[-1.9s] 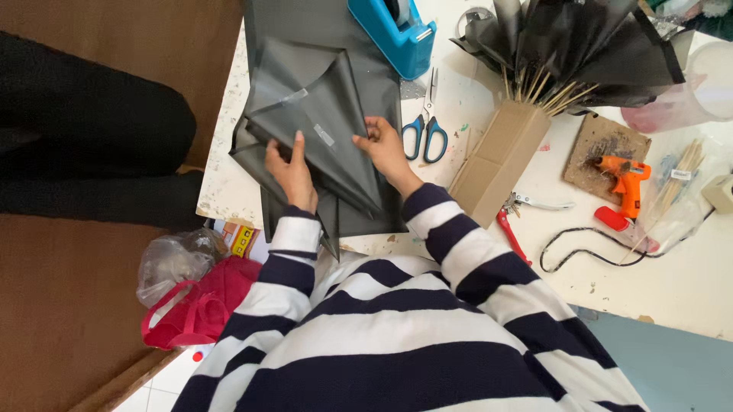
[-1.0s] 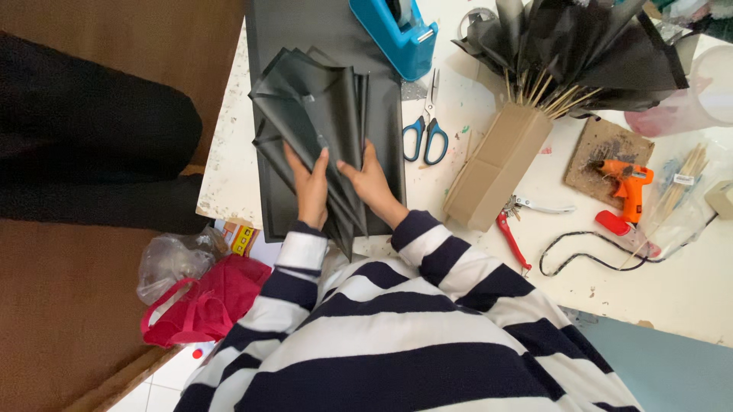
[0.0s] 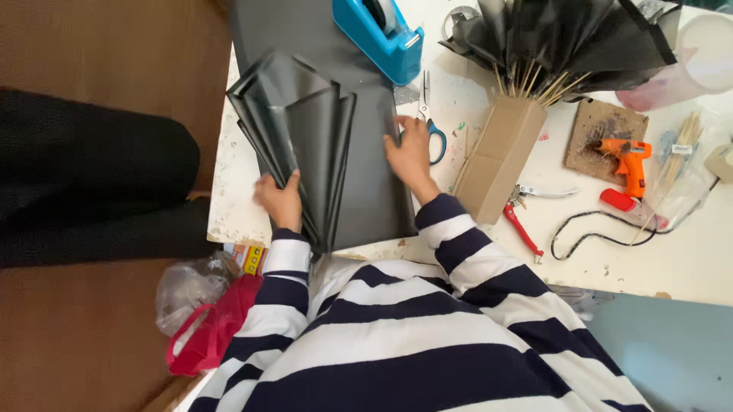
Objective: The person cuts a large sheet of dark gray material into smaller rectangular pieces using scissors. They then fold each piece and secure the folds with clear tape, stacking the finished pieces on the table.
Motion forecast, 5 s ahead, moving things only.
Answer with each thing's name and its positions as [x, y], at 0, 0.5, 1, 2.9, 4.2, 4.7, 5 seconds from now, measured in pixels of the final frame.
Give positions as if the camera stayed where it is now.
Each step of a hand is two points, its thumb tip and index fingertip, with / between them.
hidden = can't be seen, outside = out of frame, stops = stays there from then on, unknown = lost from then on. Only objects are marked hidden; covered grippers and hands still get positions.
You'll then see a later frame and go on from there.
stack of folded dark gray wrapping pieces: [300, 140] [313, 147] [299, 145] [300, 121] hidden hidden hidden
blue tape dispenser: [379, 34] [371, 15] [414, 20] hidden [405, 48] stops
large dark gray wrapping sheet: [321, 57] [321, 57] [321, 57] hidden [310, 107] [309, 88] [307, 91]
blue-handled scissors: [428, 122] [428, 122] [428, 122] [428, 122] [428, 122] [413, 124] [429, 127]
left hand: [294, 174]/[277, 175] [294, 174]/[275, 193] [275, 174]/[270, 181] [304, 154]/[298, 138] [355, 219]/[375, 175] [355, 186]/[375, 153] [356, 188]/[375, 155]
right hand: [386, 138]/[397, 120] [386, 59]/[410, 23] [413, 61]/[445, 45] unknown

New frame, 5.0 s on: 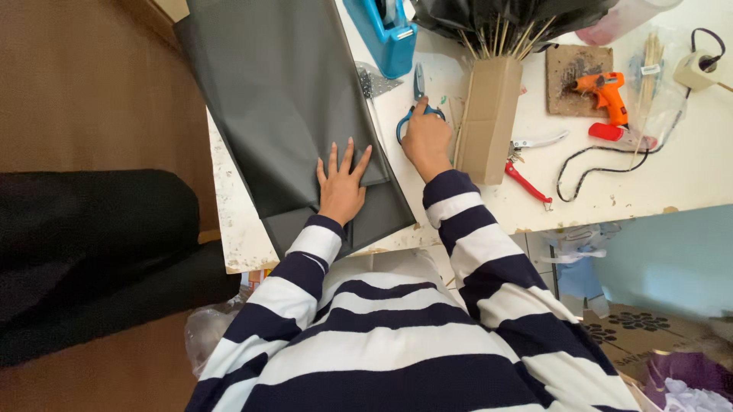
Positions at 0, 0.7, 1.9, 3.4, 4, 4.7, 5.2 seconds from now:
large dark gray wrapping sheet: [289, 103] [275, 93] [270, 87] [286, 127] [284, 123] [271, 100] [276, 94]
blue-handled scissors: [418, 106] [389, 175] [394, 191] [388, 195] [375, 149] [373, 140] [367, 130]
left hand: [360, 185]/[371, 148] [341, 152]/[346, 110] [340, 139]/[340, 103] [358, 192]/[370, 163] [367, 196]/[372, 177] [352, 109]/[347, 83] [356, 111]/[349, 86]
right hand: [414, 134]/[426, 100] [387, 177]/[372, 173] [413, 178]/[369, 197] [399, 183]/[375, 160] [381, 137]/[364, 118] [380, 126]/[364, 113] [368, 123]/[360, 108]

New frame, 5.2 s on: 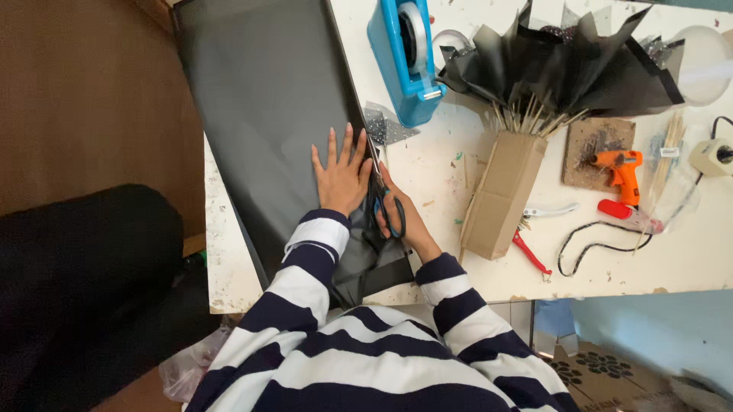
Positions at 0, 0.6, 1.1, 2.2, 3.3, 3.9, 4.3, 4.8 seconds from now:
blue-handled scissors: [383, 197] [386, 199] [389, 208] [380, 165] [367, 123] [361, 109] [355, 93] [353, 77]
left hand: [371, 160]/[366, 132] [371, 164]/[364, 135] [375, 172]/[367, 142] [366, 164]/[359, 137] [356, 111]/[348, 83] [340, 62]/[331, 35] stops
right hand: [385, 195]/[377, 165] [391, 194]/[379, 166] [397, 200]/[383, 171] [381, 156]/[369, 132] [365, 105]/[356, 91] [358, 88]/[350, 76] [350, 70]/[345, 59] [346, 53]/[341, 43]

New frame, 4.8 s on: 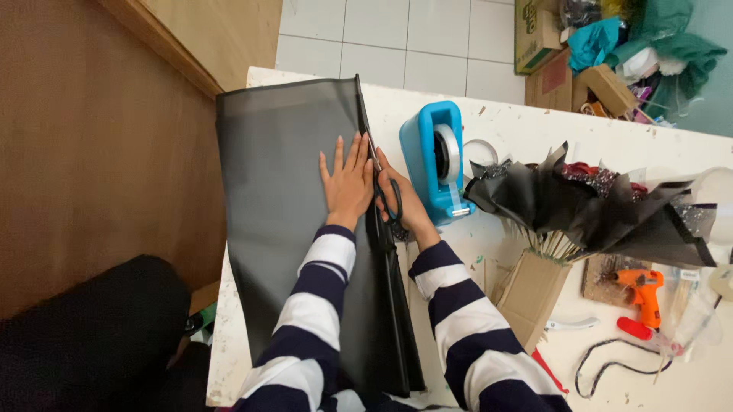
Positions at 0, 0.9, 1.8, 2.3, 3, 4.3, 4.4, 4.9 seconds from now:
large dark gray wrapping sheet: [304, 229] [295, 226] [292, 226] [296, 228] [308, 215] [369, 295] [360, 264] [350, 260]
blue-handled scissors: [384, 187] [379, 157] [374, 120] [376, 166] [426, 277] [465, 348] stops
left hand: [371, 161]/[368, 135] [364, 125]/[363, 99] [362, 126]/[360, 101] [364, 130]/[362, 102] [376, 275]/[376, 245] [363, 344]/[362, 302] [299, 370]/[280, 301] [304, 301]/[302, 296]
right hand: [381, 170]/[375, 151] [378, 142]/[371, 129] [371, 101]/[364, 92] [359, 151]/[368, 121] [412, 270]/[415, 250] [415, 285]/[435, 274] [430, 282]/[449, 284] [429, 263]/[431, 259]

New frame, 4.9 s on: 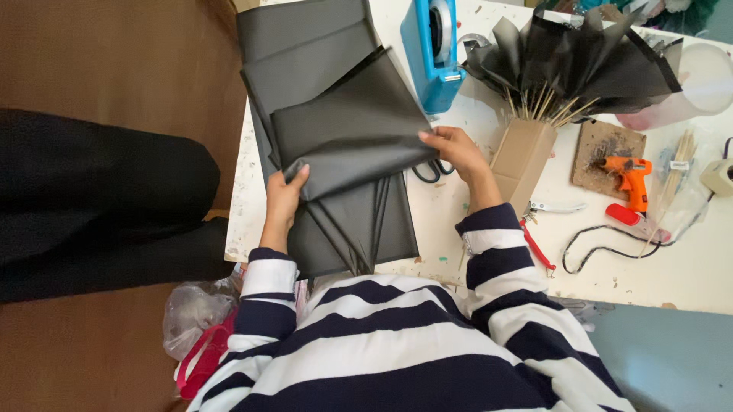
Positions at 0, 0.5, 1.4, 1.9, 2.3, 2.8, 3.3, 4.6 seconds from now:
large dark gray wrapping sheet: [349, 132] [343, 137] [351, 154] [359, 158] [359, 158] [357, 162] [341, 163] [361, 154]
left hand: [309, 164]/[307, 164] [302, 178]/[289, 171] [280, 131]/[275, 129] [325, 94]/[304, 94] [331, 107]/[319, 101] [321, 121]/[313, 114] [281, 154]/[275, 154] [304, 142]/[293, 145]
right hand: [420, 137]/[423, 140] [420, 155]/[425, 162] [429, 151]/[432, 154] [426, 149]/[428, 149] [422, 148]/[424, 147] [423, 131]/[428, 126] [397, 163]/[423, 158] [411, 153]/[421, 139]

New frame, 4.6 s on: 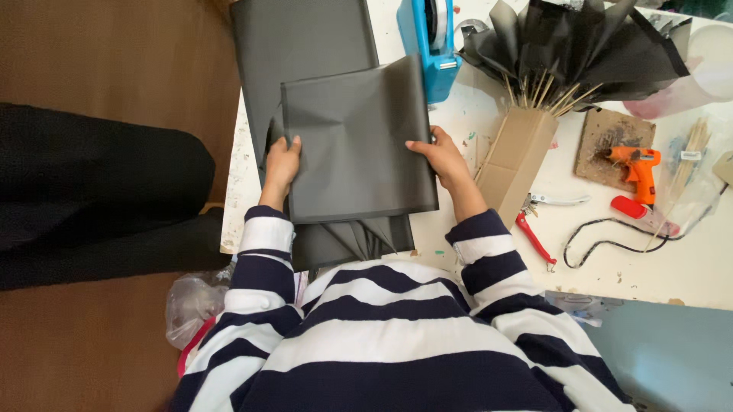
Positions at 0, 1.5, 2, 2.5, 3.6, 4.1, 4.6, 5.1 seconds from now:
large dark gray wrapping sheet: [357, 147] [334, 133] [335, 123] [316, 111] [291, 104] [297, 114] stops
blue-handled scissors: [423, 112] [423, 112] [423, 112] [422, 124] [406, 175] [395, 151] [385, 138] [384, 131]
left hand: [300, 135]/[290, 138] [271, 153]/[274, 164] [384, 195]/[380, 142] [352, 155]/[361, 127] [340, 146]/[344, 116] [345, 157]/[349, 125] stops
right hand: [407, 145]/[418, 131] [382, 149]/[386, 147] [384, 137]/[389, 133] [412, 141]/[426, 135] [425, 172]/[387, 196] [423, 151]/[376, 170] stops

